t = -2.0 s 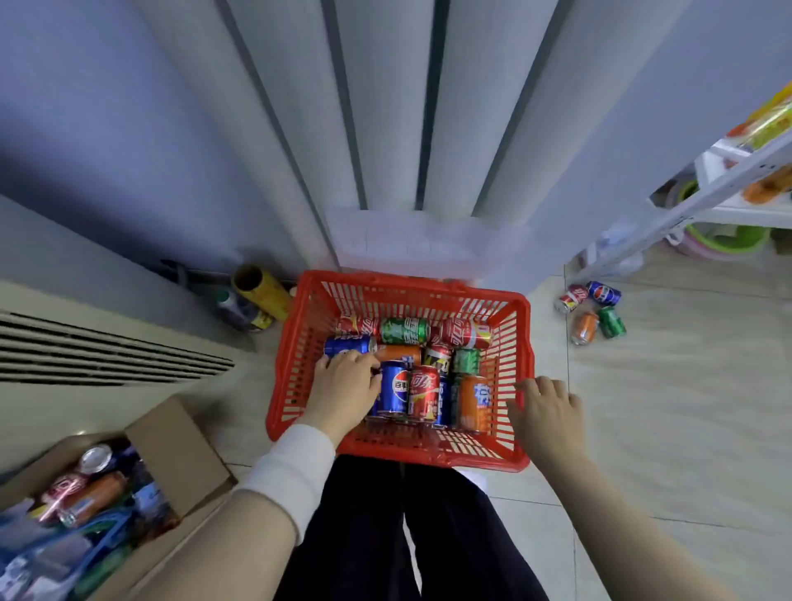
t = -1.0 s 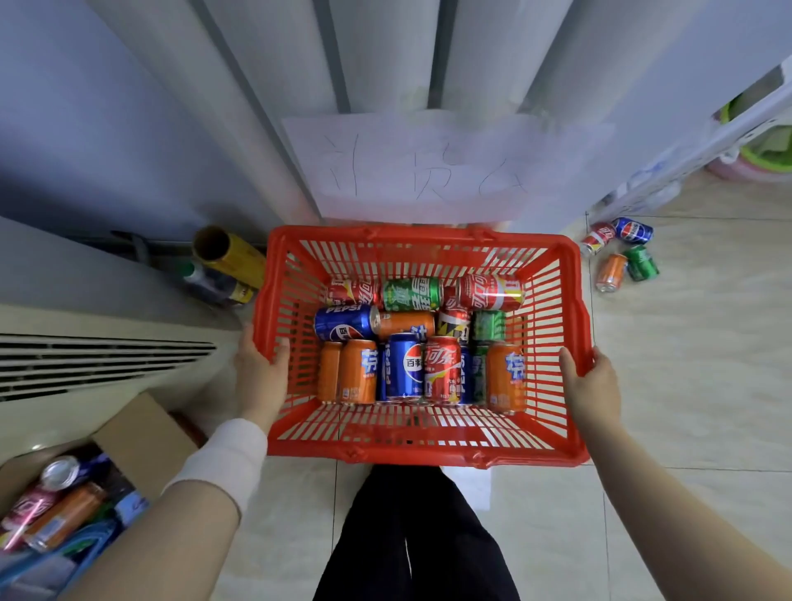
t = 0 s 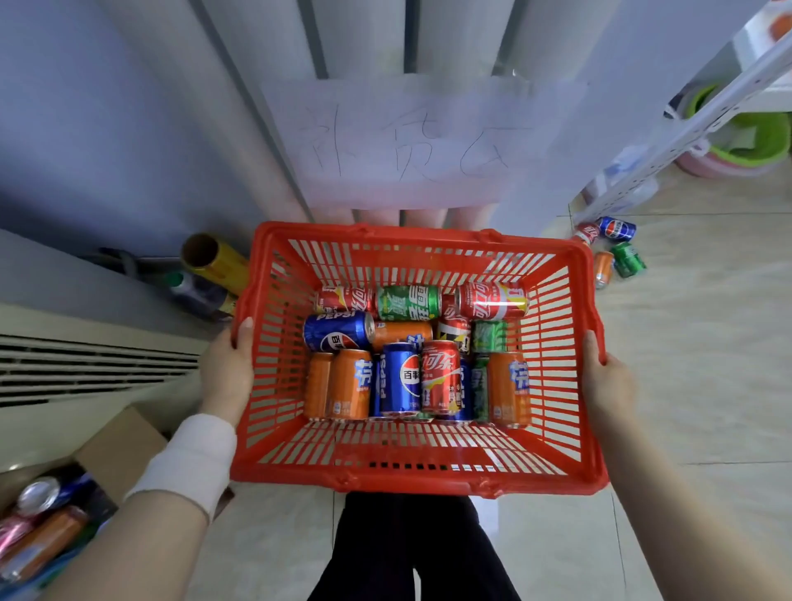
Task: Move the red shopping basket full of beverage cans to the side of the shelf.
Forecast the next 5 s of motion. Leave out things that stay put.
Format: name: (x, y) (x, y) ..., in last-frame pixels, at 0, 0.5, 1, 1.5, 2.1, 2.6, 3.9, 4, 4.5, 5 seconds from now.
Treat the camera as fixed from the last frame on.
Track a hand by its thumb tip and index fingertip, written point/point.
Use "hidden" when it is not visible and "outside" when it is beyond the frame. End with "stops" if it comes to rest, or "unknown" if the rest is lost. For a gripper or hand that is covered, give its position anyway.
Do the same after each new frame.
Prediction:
red plastic shopping basket: (420, 361) (527, 506) outside outside outside outside (789, 236) (785, 236) (774, 230) (760, 232)
left hand: (248, 315)/(256, 334) (340, 366)/(340, 390) (635, 365)/(598, 383) outside outside outside (716, 216)/(706, 225) (713, 217)/(704, 224) (697, 213)/(681, 224) (692, 212)/(673, 223)
right hand: (588, 329)/(572, 356) (776, 535)/(717, 550) outside outside outside outside outside outside outside outside

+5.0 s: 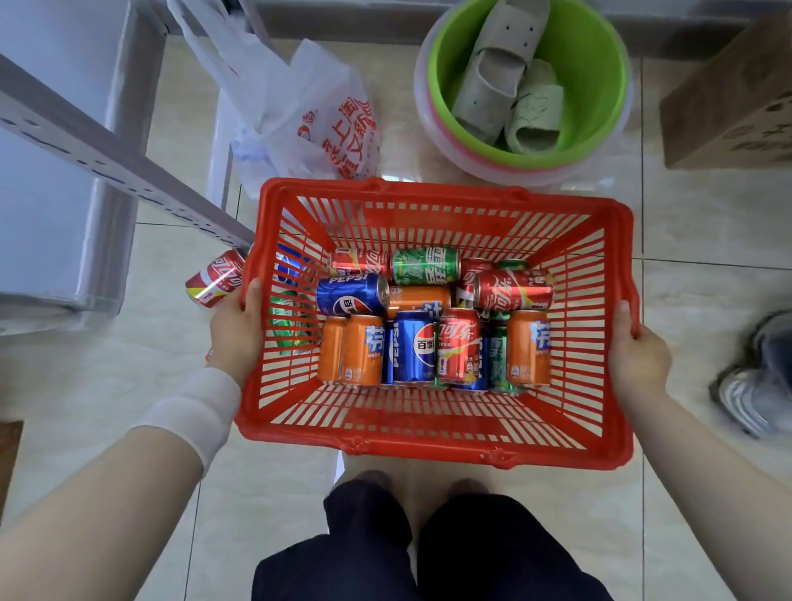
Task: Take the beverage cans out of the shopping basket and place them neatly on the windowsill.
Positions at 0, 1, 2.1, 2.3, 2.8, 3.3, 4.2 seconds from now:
red Coca-Cola can: (458, 346) (458, 342) (486, 348) (518, 347) hidden hidden hidden
left hand: (261, 274)/(269, 285) (411, 365)/(411, 359) (485, 396)/(440, 331) (593, 483)/(530, 385) unknown
right hand: (627, 299)/(606, 329) (465, 335)/(499, 330) (478, 327)/(498, 298) (568, 335)/(536, 275) unknown

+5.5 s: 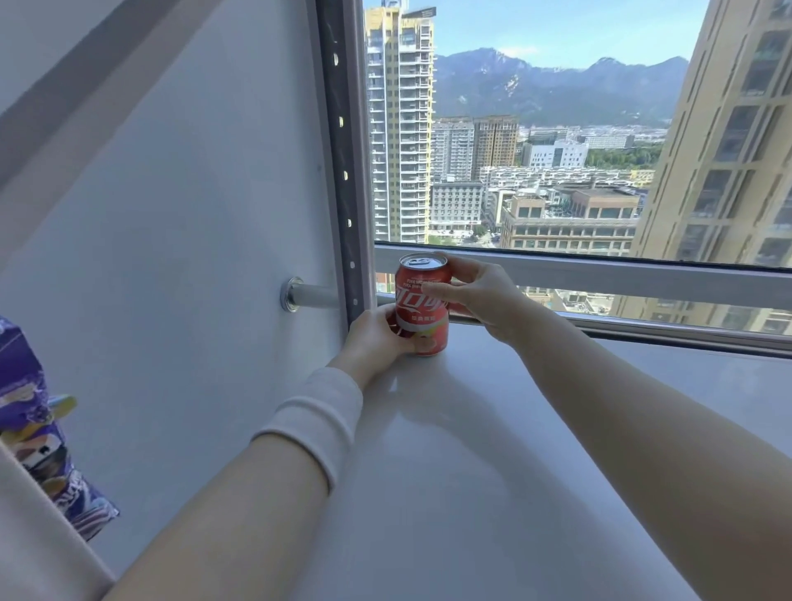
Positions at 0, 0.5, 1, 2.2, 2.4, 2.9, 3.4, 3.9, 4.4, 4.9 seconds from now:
left hand: (437, 345)/(423, 308) (436, 342)/(417, 305) (435, 341)/(419, 304) outside unknown
right hand: (420, 289)/(423, 259) (422, 289)/(427, 256) (417, 286)/(427, 257) outside unknown

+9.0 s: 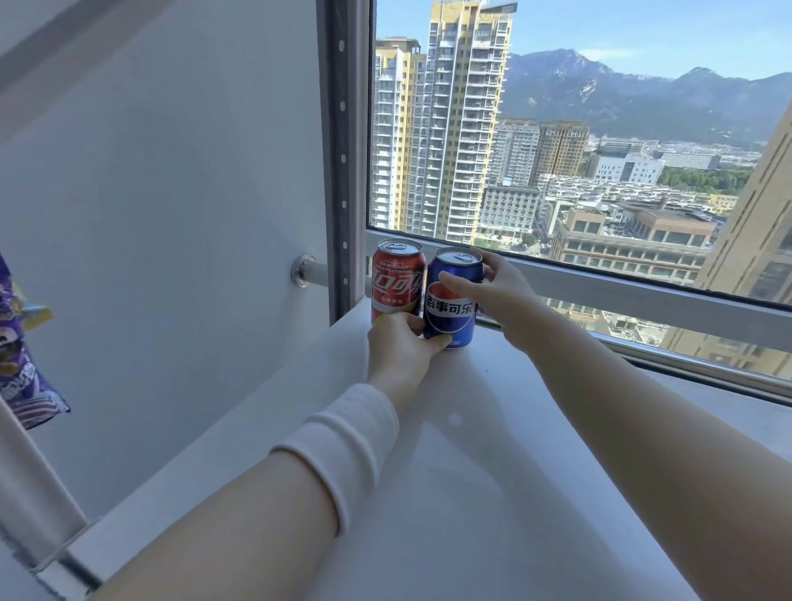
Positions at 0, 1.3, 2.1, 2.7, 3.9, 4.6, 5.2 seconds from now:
left hand: (448, 331)/(430, 321) (408, 306)/(375, 281) (415, 315)/(374, 282) (466, 534)/(440, 419) outside outside outside
right hand: (439, 274)/(463, 250) (431, 274)/(461, 246) (456, 269)/(504, 241) (537, 584)/(596, 472) outside outside outside

